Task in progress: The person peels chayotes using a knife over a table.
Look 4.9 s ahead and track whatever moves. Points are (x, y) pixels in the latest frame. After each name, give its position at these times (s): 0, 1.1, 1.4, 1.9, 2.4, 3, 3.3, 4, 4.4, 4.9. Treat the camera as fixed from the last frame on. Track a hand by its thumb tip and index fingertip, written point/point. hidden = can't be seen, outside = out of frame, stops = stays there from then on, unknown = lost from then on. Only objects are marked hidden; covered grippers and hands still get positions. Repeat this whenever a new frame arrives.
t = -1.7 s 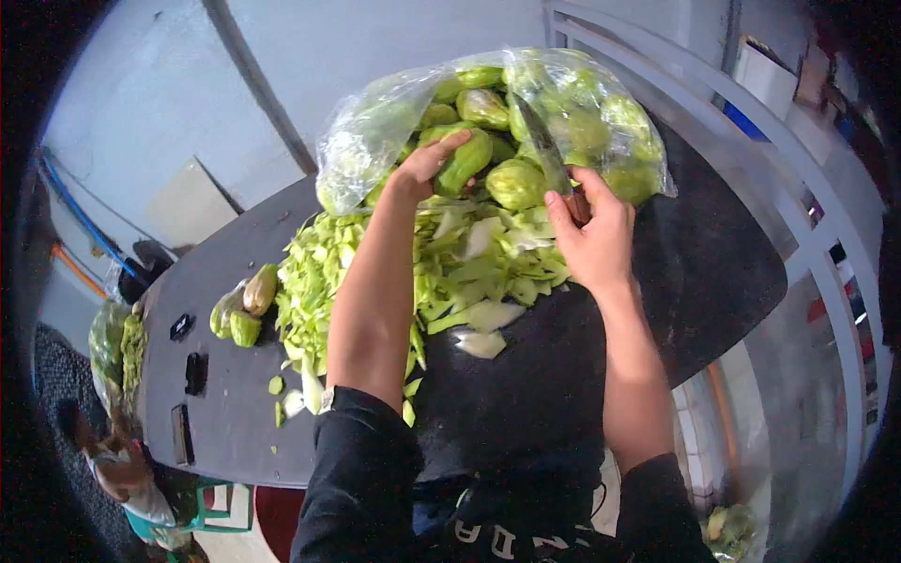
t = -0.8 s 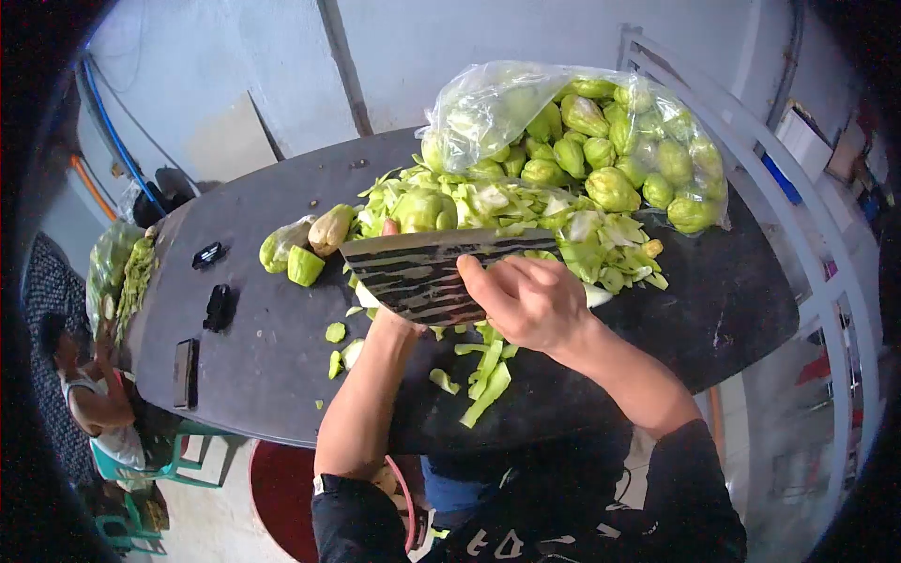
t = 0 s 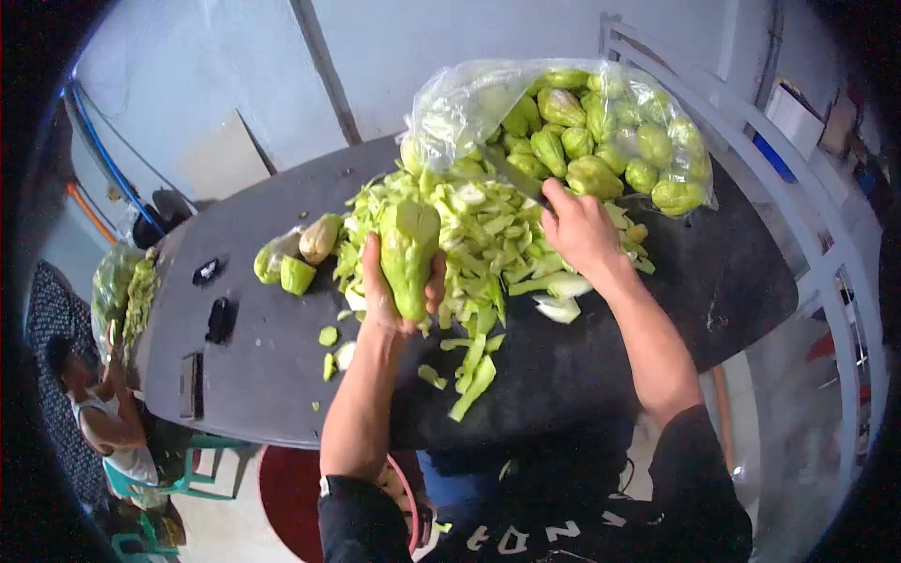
striped-blade kitchen knife: (515, 177) (441, 297) (438, 315) (506, 191) (441, 291) (519, 201) (509, 189) (426, 317) (444, 285) (452, 273)
green chayote: (408, 256) (420, 246) (431, 251) (402, 238) (428, 238) (417, 245) (416, 244) (423, 256) (411, 246) (412, 240)
left hand: (355, 234)/(428, 234) (446, 255)/(407, 221) (456, 260)/(418, 224) (351, 219)/(390, 202) (443, 263)/(413, 222) (438, 264)/(406, 220) (427, 261)/(398, 216) (382, 238)/(431, 227) (378, 240)/(426, 235) (384, 235)/(423, 228)
right hand: (545, 216)/(547, 200) (490, 297)/(475, 277) (489, 294)/(480, 273) (538, 222)/(541, 210) (502, 292)/(480, 264) (534, 225)/(540, 213) (536, 226)/(541, 211) (465, 311)/(457, 298) (489, 284)/(478, 266) (499, 274)/(489, 259)

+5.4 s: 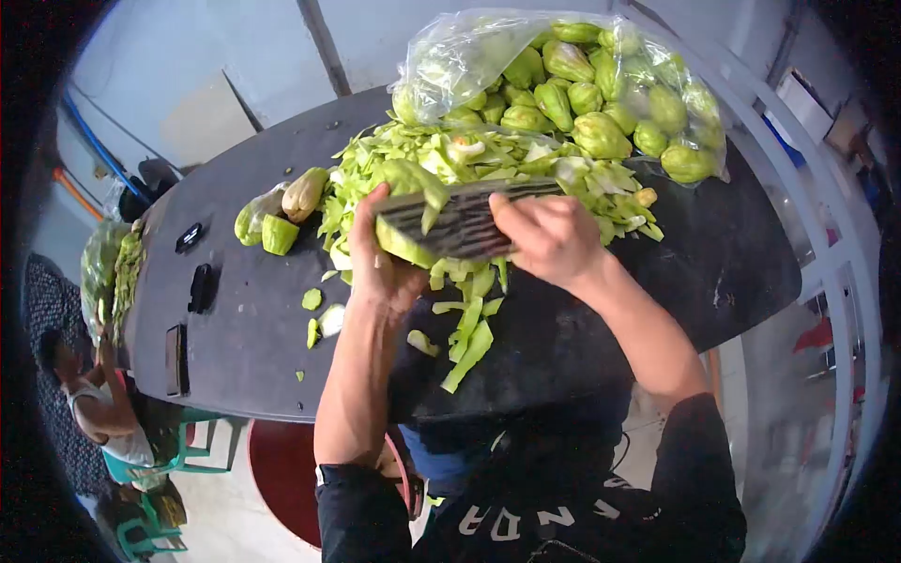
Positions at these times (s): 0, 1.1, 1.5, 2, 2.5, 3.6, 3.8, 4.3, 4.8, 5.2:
striped-blade kitchen knife: (458, 221) (493, 158) (432, 264) (447, 230) (452, 222) (467, 205) (436, 262) (477, 178) (475, 172) (491, 159)
green chayote: (405, 194) (414, 211) (409, 202) (392, 195) (381, 216) (412, 228) (407, 194) (412, 227) (407, 225) (411, 218)
left hand: (377, 184)/(426, 175) (376, 181)/(431, 166) (366, 193)/(422, 171) (347, 194)/(400, 168) (340, 198)/(392, 159) (357, 213)/(427, 164) (383, 203)/(404, 168) (368, 214)/(433, 180) (353, 220)/(437, 179) (358, 204)/(440, 167)
right hand: (515, 233)/(495, 198) (536, 191)/(539, 177) (493, 252)/(475, 229) (504, 227)/(497, 207) (502, 232)/(498, 201) (523, 220)/(518, 197) (507, 253)/(495, 232) (522, 208)/(522, 190) (523, 207)/(521, 188) (533, 196)/(532, 177)

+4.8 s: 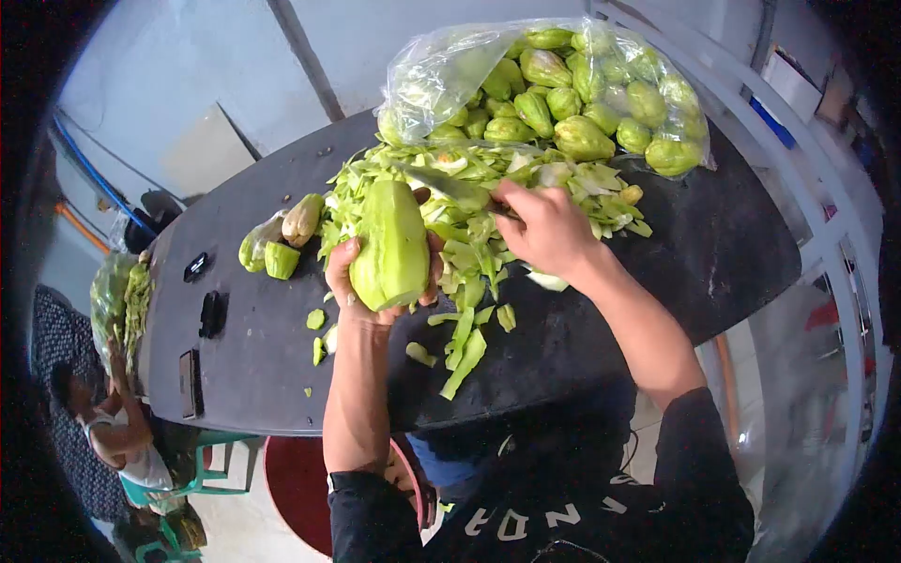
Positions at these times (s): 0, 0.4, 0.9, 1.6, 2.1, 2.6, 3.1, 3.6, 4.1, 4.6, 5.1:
striped-blade kitchen knife: (453, 189) (468, 175) (414, 275) (438, 227) (437, 226) (435, 232) (415, 284) (425, 267) (429, 247) (417, 274) (415, 273)
green chayote: (390, 245) (393, 238) (390, 224) (387, 243) (390, 249) (371, 235) (380, 233) (360, 222) (372, 220) (379, 219) (394, 216)
left hand: (340, 244)/(415, 200) (343, 229)/(416, 188) (343, 220)/(395, 198) (344, 219)/(378, 192) (334, 235)/(389, 195) (321, 215)/(373, 190) (330, 221)/(397, 210) (318, 226)/(371, 192) (332, 228)/(368, 204) (340, 234)/(383, 203) (345, 243)/(397, 210)
right hand: (502, 217)/(499, 199) (511, 206)/(509, 188) (461, 267)/(455, 250) (485, 234)/(481, 217) (489, 237)/(498, 228) (487, 237)/(479, 215) (466, 263)/(454, 255) (479, 253)/(471, 236) (485, 255)/(472, 223) (474, 265)/(467, 250) (471, 268)/(464, 245)

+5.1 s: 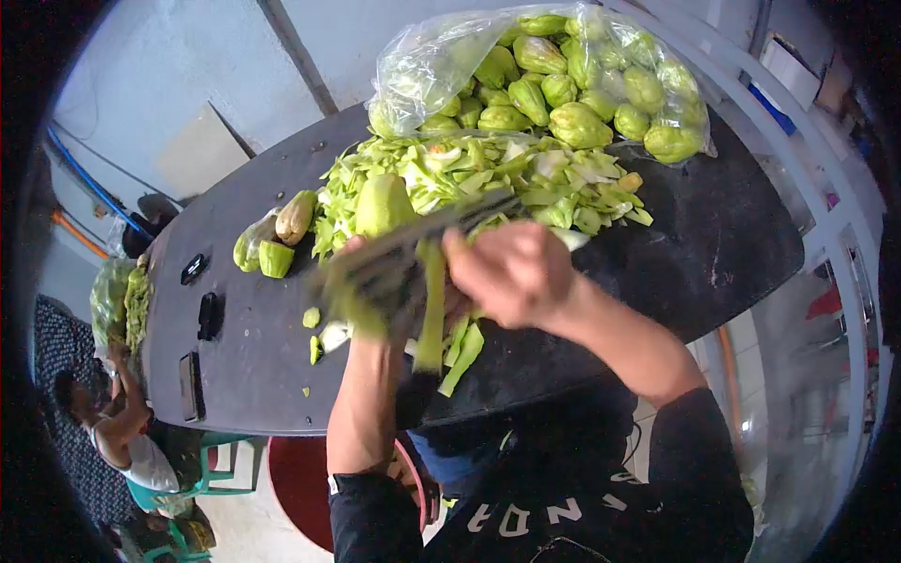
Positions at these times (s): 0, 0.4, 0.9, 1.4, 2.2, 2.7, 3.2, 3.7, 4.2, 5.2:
striped-blade kitchen knife: (405, 270) (402, 276) (429, 210) (399, 297) (408, 263) (433, 207) (409, 235) (406, 253) (399, 301) (419, 230)
green chayote: (383, 211) (382, 212) (392, 259) (365, 237) (355, 222) (372, 249) (385, 251) (372, 234) (370, 226) (381, 254)
left hand: (333, 241)/(386, 204) (346, 230)/(379, 205) (339, 260)/(392, 197) (302, 228)/(372, 207) (302, 230)/(364, 186) (310, 241)/(373, 182) (321, 234)/(383, 181) (310, 247)/(378, 187) (315, 246)/(389, 187) (314, 253)/(371, 179)
right hand: (464, 263)/(456, 239) (463, 276)/(456, 247) (476, 219)/(480, 209) (451, 278)/(434, 268) (465, 264)/(448, 234) (481, 220)/(483, 211) (459, 247)/(461, 231) (459, 256)/(456, 237) (461, 289)/(450, 265) (474, 241)/(482, 236)

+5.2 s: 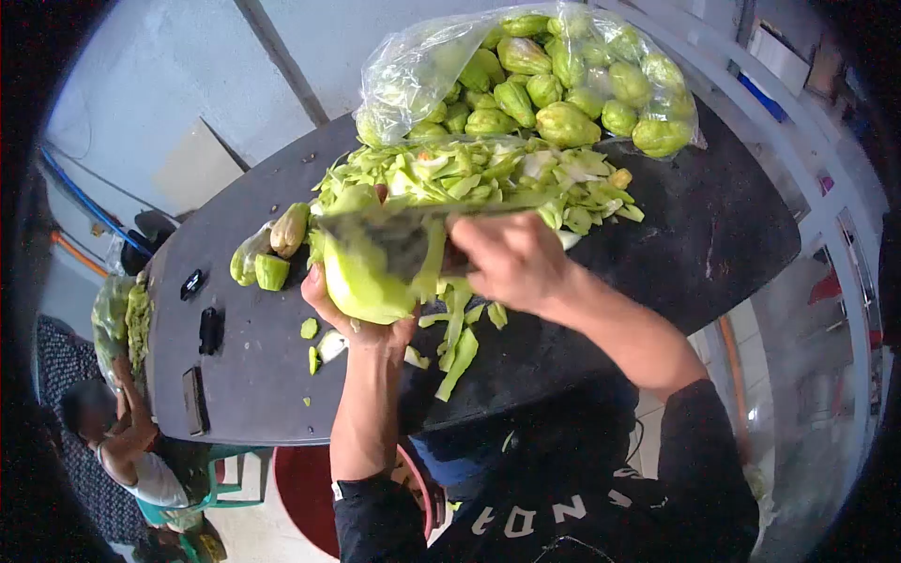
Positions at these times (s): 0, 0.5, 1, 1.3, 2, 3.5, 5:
striped-blade kitchen knife: (405, 239) (401, 242) (415, 215) (389, 313) (394, 300) stops
green chayote: (369, 265) (373, 265) (372, 263) (357, 246) (358, 238) (348, 247) (346, 239)
left hand: (303, 267)/(356, 192) (310, 262)/(360, 198) (308, 265)/(364, 212) (308, 248)/(366, 204) (312, 261)/(369, 198) (303, 251)/(355, 215) (302, 261)/(352, 209)
right hand: (461, 247)/(468, 242) (463, 249)/(464, 241) (465, 237)/(470, 219) (439, 299)/(429, 276) (451, 290)/(438, 264) (444, 276)/(434, 260) (447, 289)/(428, 258)

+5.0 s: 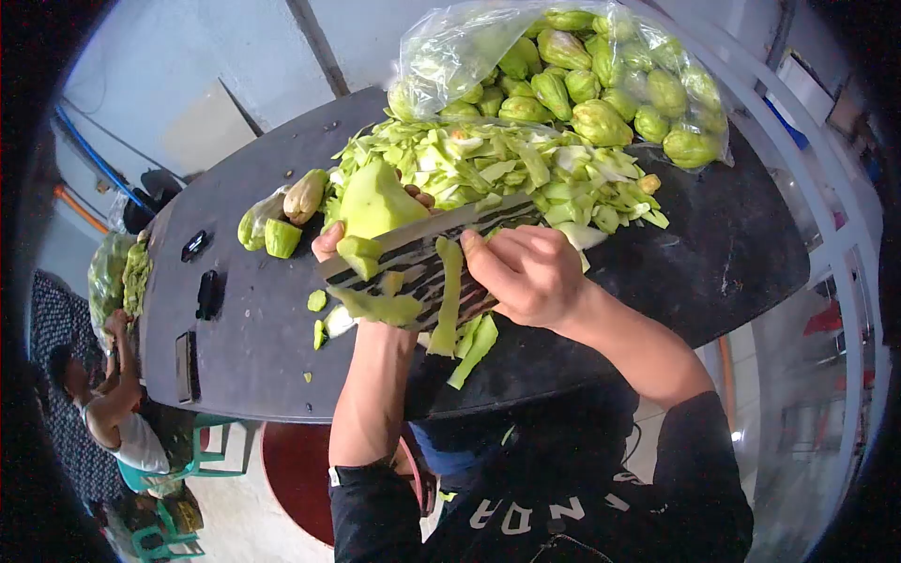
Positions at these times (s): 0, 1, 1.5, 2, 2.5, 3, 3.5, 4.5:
striped-blade kitchen knife: (422, 272) (429, 245) (467, 155) (429, 247) (436, 249) (435, 240) (440, 234) (537, 143)
green chayote: (379, 207) (389, 194) (402, 223) (386, 200) (381, 198) (370, 206) (387, 203) (597, 377)
left hand: (328, 226)/(387, 177) (336, 224)/(391, 176) (338, 222)/(403, 170) (338, 208)/(394, 173) (334, 210)/(389, 172) (317, 219)/(370, 169) (334, 219)/(388, 174) (592, 394)/(633, 366)
right hand: (482, 272)/(468, 237) (487, 252)/(485, 238) (519, 190)/(519, 175) (484, 273)/(477, 223) (490, 255)/(488, 237) (493, 247)/(488, 232) (496, 238)/(490, 223) (533, 168)/(540, 155)

